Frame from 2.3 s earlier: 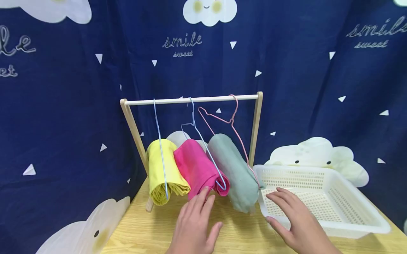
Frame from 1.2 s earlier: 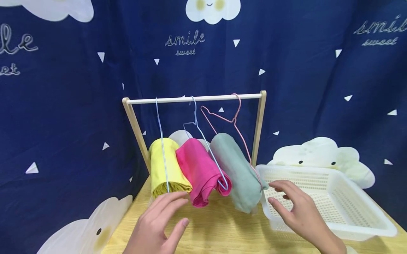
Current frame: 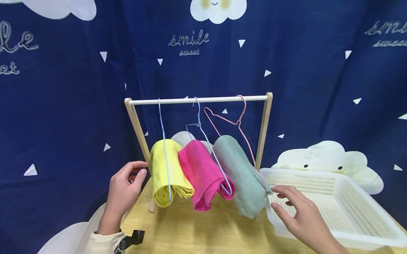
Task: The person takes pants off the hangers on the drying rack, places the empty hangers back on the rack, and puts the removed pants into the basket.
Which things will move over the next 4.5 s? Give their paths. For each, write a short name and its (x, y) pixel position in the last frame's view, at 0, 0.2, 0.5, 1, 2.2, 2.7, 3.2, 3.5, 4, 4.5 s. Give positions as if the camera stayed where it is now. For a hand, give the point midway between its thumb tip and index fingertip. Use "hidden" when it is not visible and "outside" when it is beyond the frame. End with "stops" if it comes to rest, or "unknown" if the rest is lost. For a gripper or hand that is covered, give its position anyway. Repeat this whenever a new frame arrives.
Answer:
left hand: (147, 167) (144, 161) (144, 155) (141, 147) (145, 138) stops
right hand: (273, 197) (272, 198) (273, 197) (276, 197) (278, 202) (276, 199) (268, 186) (264, 173) (255, 162) (250, 149)

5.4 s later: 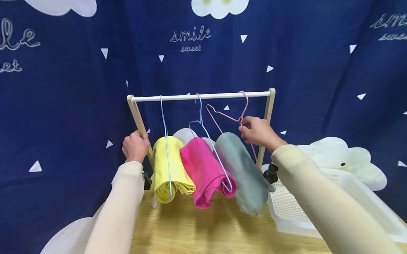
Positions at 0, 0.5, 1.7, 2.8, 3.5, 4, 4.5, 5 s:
sage green folded pants: (242, 172) (242, 172) (242, 172) (265, 175) (296, 186) (308, 182) (329, 194) (330, 192)
pink wire hanger: (240, 125) (240, 124) (241, 124) (248, 121) (266, 123) (274, 120) (284, 135) (291, 139)
right hand: (241, 127) (241, 126) (241, 127) (249, 121) (269, 122) (276, 119) (287, 135) (294, 139)

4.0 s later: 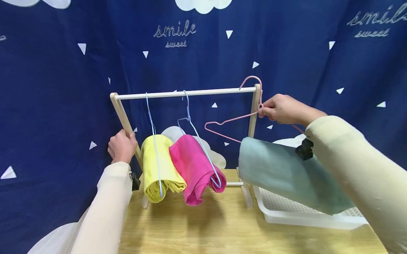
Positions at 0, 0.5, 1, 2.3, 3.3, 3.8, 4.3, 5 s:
sage green folded pants: (293, 174) (312, 185) (312, 183) (299, 184) (298, 182) (291, 181) (288, 184) (286, 188)
pink wire hanger: (260, 116) (269, 130) (276, 133) (283, 134) (286, 134) stops
left hand: (132, 135) (132, 135) (132, 135) (131, 136) (124, 142) (135, 150) (162, 163) (215, 198)
right hand: (262, 115) (272, 130) (279, 133) (282, 132) stops

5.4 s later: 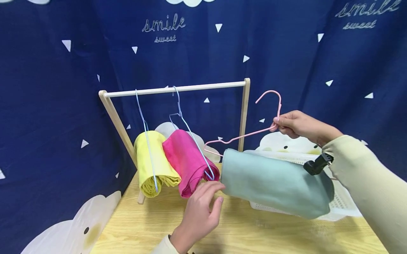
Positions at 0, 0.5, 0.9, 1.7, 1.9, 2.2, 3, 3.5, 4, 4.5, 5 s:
sage green folded pants: (275, 182) (284, 184) (287, 187) (286, 189) (286, 190) (286, 189) (283, 192) (282, 187) (283, 188) (280, 190) (278, 191)
pink wire hanger: (276, 130) (280, 131) (281, 132) (277, 132) (277, 133) (277, 134) (278, 137) stops
left hand: (225, 192) (234, 183) (239, 173) (246, 170) (247, 169) (247, 170) stops
right hand: (274, 126) (278, 128) (278, 130) (275, 129) (275, 130) (275, 132) (272, 138) (276, 138) (277, 138) stops

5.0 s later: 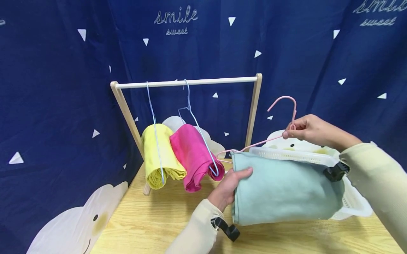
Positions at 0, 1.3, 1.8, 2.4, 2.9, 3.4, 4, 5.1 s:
pink wire hanger: (291, 136) (288, 140) (288, 140) (291, 139) (295, 137) (293, 144) (292, 143) (298, 142)
left hand: (256, 170) (256, 172) (257, 174) (257, 175) (258, 175) (261, 174) (261, 178) (267, 179)
right hand: (289, 138) (287, 142) (288, 143) (289, 141) (291, 139) (293, 146) (291, 145) (295, 143)

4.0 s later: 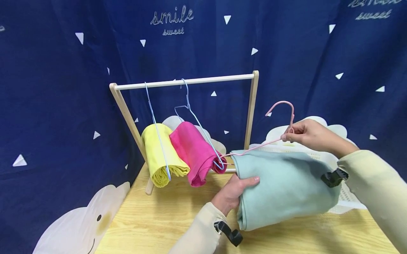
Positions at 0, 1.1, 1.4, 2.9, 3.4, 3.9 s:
sage green folded pants: (286, 188) (291, 185) (290, 183) (282, 157) (273, 147) (271, 156)
pink wire hanger: (289, 138) (296, 138) (303, 137) (346, 127) (349, 128) (348, 135)
left hand: (261, 174) (266, 175) (266, 173) (268, 145) (272, 138) (270, 147)
right hand: (288, 140) (293, 139) (300, 139) (347, 125) (353, 124) (351, 134)

